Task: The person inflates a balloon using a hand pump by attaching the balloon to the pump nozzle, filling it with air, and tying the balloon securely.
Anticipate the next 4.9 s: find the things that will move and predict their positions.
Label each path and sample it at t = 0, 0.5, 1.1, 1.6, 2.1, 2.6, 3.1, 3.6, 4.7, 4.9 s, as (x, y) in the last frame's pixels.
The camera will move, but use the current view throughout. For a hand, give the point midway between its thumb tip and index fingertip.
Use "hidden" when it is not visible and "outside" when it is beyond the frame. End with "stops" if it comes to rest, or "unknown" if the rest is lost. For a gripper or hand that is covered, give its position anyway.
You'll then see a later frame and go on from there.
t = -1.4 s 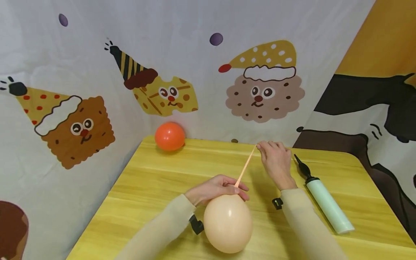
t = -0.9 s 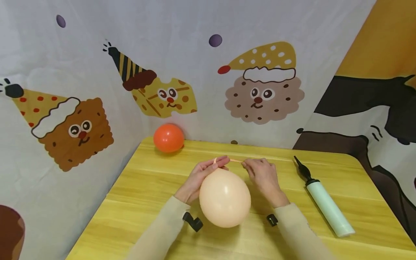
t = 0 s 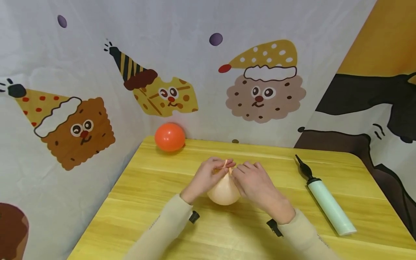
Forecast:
peach balloon: (224, 188) (225, 171) (232, 192) (227, 207) (225, 209) (226, 210) (226, 211) (228, 208) stops
left hand: (233, 167) (236, 171) (235, 168) (232, 174) (233, 178) (235, 178) (237, 178) (236, 175) stops
right hand: (235, 178) (230, 182) (240, 169) (233, 172) (233, 177) (234, 179) (236, 179) (236, 177) (246, 177) (243, 181)

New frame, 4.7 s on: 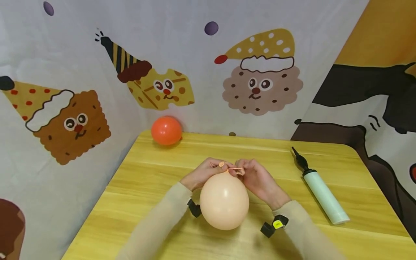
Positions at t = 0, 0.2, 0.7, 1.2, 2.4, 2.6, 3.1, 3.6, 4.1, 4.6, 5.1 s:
peach balloon: (224, 201) (224, 199) (229, 199) (228, 198) (221, 205) (220, 206) (228, 202) (231, 195) (231, 187) (227, 188) (224, 189)
left hand: (233, 169) (234, 166) (233, 165) (232, 165) (232, 166) (234, 165) (236, 168) (237, 165) (237, 160) (237, 165) (235, 169)

